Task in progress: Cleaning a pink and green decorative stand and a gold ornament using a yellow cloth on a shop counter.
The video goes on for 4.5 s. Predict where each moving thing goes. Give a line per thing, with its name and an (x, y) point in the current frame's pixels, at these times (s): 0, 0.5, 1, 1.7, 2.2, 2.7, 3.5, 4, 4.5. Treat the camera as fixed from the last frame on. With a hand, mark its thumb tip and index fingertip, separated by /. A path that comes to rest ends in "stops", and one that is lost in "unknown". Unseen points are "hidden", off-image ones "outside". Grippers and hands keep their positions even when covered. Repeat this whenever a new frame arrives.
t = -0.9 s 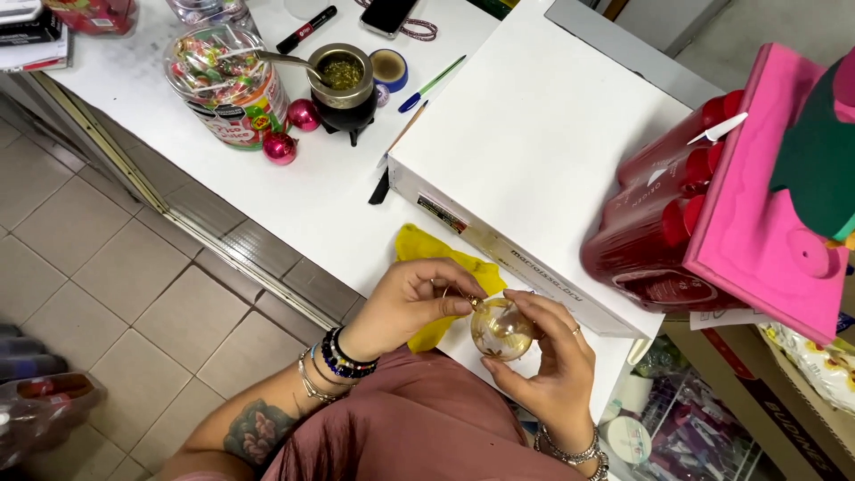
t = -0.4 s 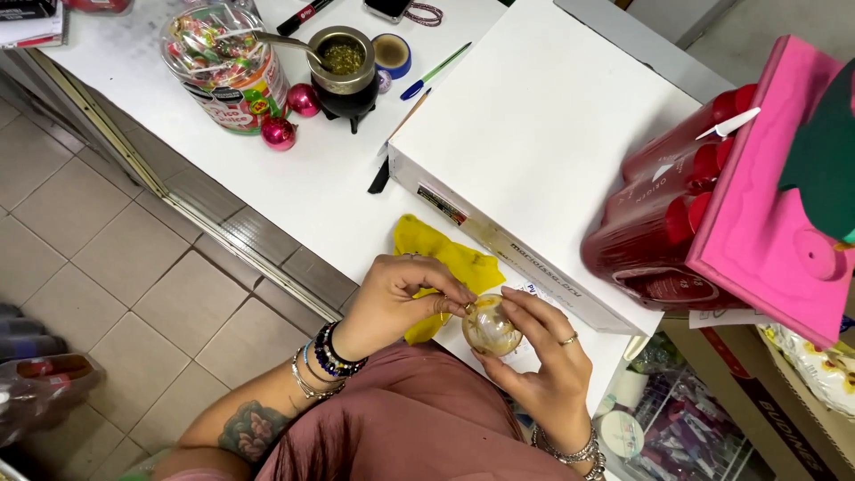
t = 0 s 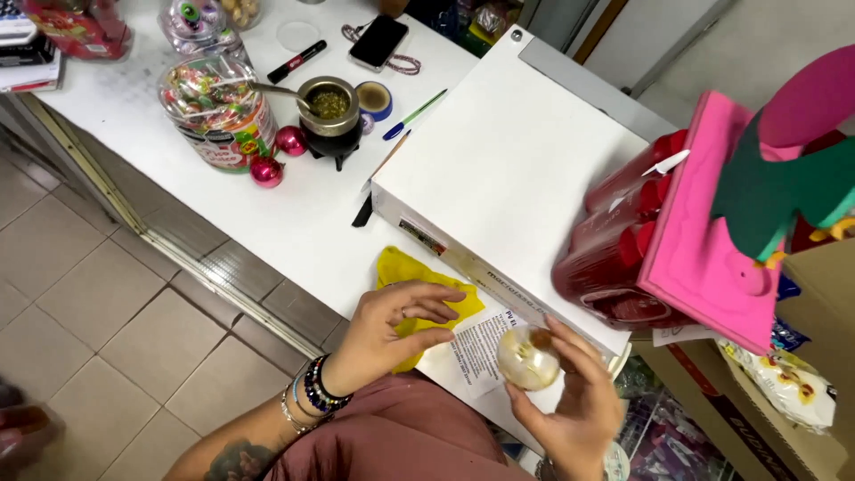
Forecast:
clear and gold ball ornament: (529, 357) outside (817, 213) (830, 220) hidden hidden hidden hidden hidden
black mate cup with metal rim and straw: (329, 115) (329, 115) (329, 115) (329, 115) (329, 115) (329, 115) (329, 115) (329, 114) (324, 147)
left hand: (452, 339)/(455, 295) (400, 300)/(403, 297) (391, 304)/(394, 300) (356, 270)/(360, 265) (394, 284)/(387, 278) (362, 249)/(367, 248) (179, 69)/(177, 87) (327, 134)/(283, 79) (333, 168)/(287, 126)
right hand: (512, 383)/(561, 340) (821, 349)/outside (780, 238)/(843, 206) (816, 272)/(846, 251) (565, 389)/(561, 387) (464, 359)/(460, 359) (390, 346)/(390, 342) (380, 358)/(379, 352) (425, 386)/(425, 379)

